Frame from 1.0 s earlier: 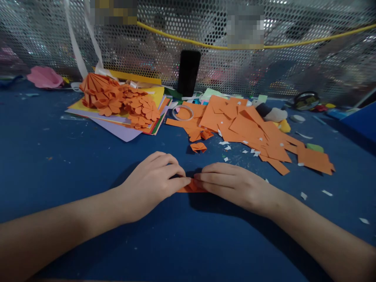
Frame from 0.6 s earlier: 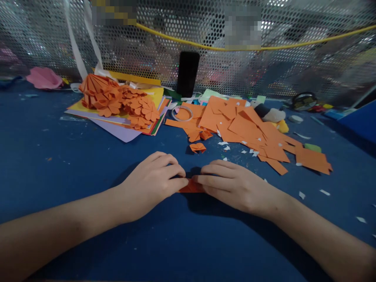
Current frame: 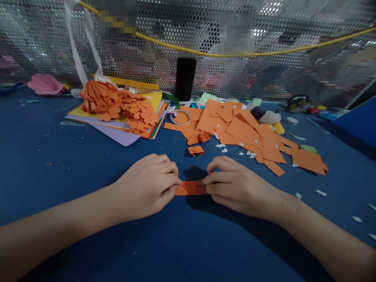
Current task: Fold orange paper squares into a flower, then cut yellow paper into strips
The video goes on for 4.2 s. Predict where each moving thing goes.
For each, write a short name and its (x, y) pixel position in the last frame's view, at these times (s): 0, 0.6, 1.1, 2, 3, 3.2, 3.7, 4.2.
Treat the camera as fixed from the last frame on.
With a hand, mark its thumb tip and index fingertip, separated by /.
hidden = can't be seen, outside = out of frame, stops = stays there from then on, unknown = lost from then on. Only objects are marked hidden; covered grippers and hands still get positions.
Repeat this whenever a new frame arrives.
folded orange paper: (190, 188) (193, 191) (205, 174) (189, 162) (187, 175) (187, 177) (188, 177) (189, 180)
left hand: (175, 183)/(180, 188) (188, 189)/(183, 184) (191, 161)/(196, 169) (196, 170)/(193, 157) (196, 169)/(192, 173) (199, 171)/(194, 175) (193, 169)/(190, 173) (194, 179)/(194, 181)
right hand: (209, 189)/(206, 197) (200, 193)/(198, 190) (230, 169)/(209, 175) (197, 171)/(193, 165) (204, 173)/(196, 176) (204, 173)/(198, 179) (202, 172)/(197, 180) (199, 174)/(197, 180)

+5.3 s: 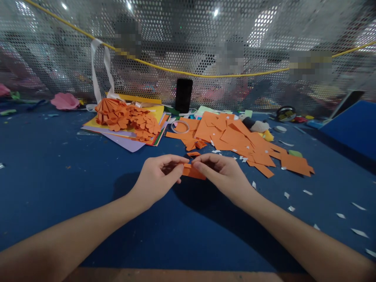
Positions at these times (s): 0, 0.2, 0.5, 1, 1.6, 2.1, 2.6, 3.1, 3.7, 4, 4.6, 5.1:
folded orange paper: (190, 171) (189, 170) (190, 170) (191, 172) (194, 173) (194, 174) (190, 171) (187, 172) stops
left hand: (185, 166)/(188, 163) (187, 167)/(188, 166) (187, 167)/(187, 168) (188, 166)/(188, 173) (188, 172)/(189, 176) (186, 167)/(186, 174) (186, 164)/(183, 170) (188, 167)/(185, 172) (187, 169)/(181, 177) (187, 168)/(181, 176) (190, 168)/(186, 175) (189, 168)/(184, 175)
right hand: (194, 164)/(191, 166) (192, 167)/(190, 169) (192, 166)/(191, 169) (192, 166)/(191, 169) (192, 167)/(193, 174) (188, 173)/(190, 177) (192, 168)/(192, 166) (195, 165)/(193, 168) (192, 171)/(191, 176) (191, 173)/(189, 176) (192, 173)/(192, 176) (194, 171)/(194, 175)

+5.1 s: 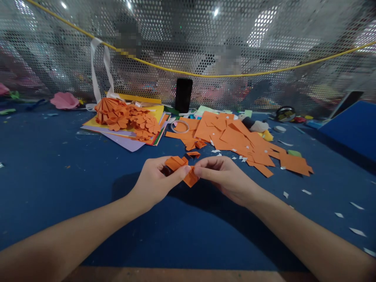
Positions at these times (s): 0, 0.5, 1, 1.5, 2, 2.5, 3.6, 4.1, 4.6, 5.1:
folded orange paper: (184, 171) (185, 171) (183, 169) (182, 167) (184, 174) (183, 173) (185, 175) (182, 177) stops
left hand: (189, 168)/(184, 175) (189, 168)/(184, 176) (189, 168)/(183, 175) (189, 165)/(186, 165) (194, 172)/(191, 167) (193, 170)/(191, 168) (192, 169)/(189, 170) (192, 171)/(189, 172) (193, 173)/(189, 175) (192, 171)/(189, 172)

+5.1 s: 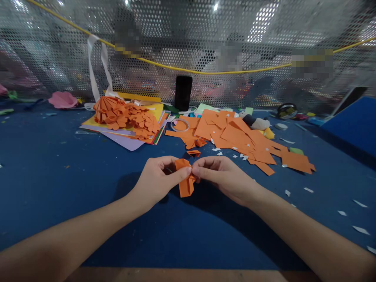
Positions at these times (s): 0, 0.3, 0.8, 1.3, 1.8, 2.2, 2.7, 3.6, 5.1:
folded orange paper: (185, 178) (186, 177) (183, 179) (186, 179) (185, 169) (183, 166) (183, 166) (186, 164) (190, 161)
left hand: (192, 170)/(189, 171) (193, 169)/(191, 170) (193, 174)/(188, 174) (195, 171)/(191, 173) (192, 167)/(190, 168) (191, 168)/(190, 169) (194, 172)/(192, 169) (188, 162)/(183, 169) (194, 172)/(194, 177)
right hand: (191, 170)/(192, 176) (192, 168)/(193, 175) (191, 175)/(193, 180) (192, 172)/(194, 178) (195, 164)/(196, 171) (193, 165)/(193, 171) (192, 171)/(194, 177) (193, 165)/(194, 171) (200, 167)/(202, 165)

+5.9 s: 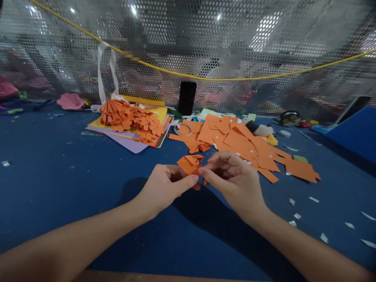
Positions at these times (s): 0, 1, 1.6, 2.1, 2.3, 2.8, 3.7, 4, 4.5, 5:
folded orange paper: (191, 166) (187, 165) (189, 168) (189, 169) (189, 169) (188, 170) (185, 171) (186, 172) (187, 174) (188, 177)
left hand: (199, 176)/(199, 181) (191, 165)/(186, 175) (194, 172)/(192, 178) (193, 172)/(192, 174) (193, 172)/(193, 174) (193, 173)/(192, 176) (189, 173)/(187, 178) (188, 175)/(187, 179) (189, 178)/(187, 181) (191, 180)/(189, 185)
right hand: (199, 169)/(209, 164) (198, 169)/(199, 155) (196, 171)/(198, 157) (191, 179)/(194, 179) (192, 181)/(195, 184) (193, 179)/(196, 185) (192, 181)/(196, 185) (195, 173)/(196, 180) (200, 166)/(199, 174) (196, 170)/(198, 180)

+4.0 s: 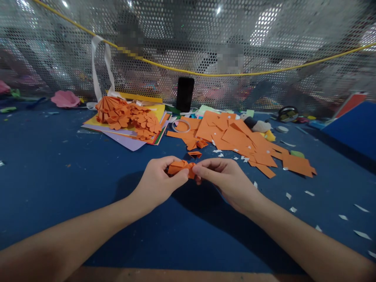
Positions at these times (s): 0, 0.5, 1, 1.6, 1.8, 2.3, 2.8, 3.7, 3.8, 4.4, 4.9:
folded orange paper: (183, 168) (184, 170) (185, 173) (183, 167) (188, 177) (188, 170) (192, 171) (192, 165) (192, 166) (190, 163) (186, 165)
left hand: (185, 171)/(184, 175) (186, 174)/(184, 177) (188, 176)/(186, 181) (187, 167)/(185, 172) (190, 174)/(189, 181) (187, 161)/(185, 168) (191, 164)/(188, 173) (192, 168)/(186, 177) (193, 171)/(188, 179) (193, 167)/(188, 174) (191, 167)/(186, 174)
right hand: (192, 168)/(193, 176) (197, 162)/(195, 170) (193, 166)/(195, 176) (189, 171)/(191, 177) (192, 167)/(193, 174) (200, 172)/(190, 167) (189, 184)/(188, 184) (194, 169)/(193, 172) (193, 169)/(194, 171) (195, 163)/(195, 170) (193, 169)/(193, 175)

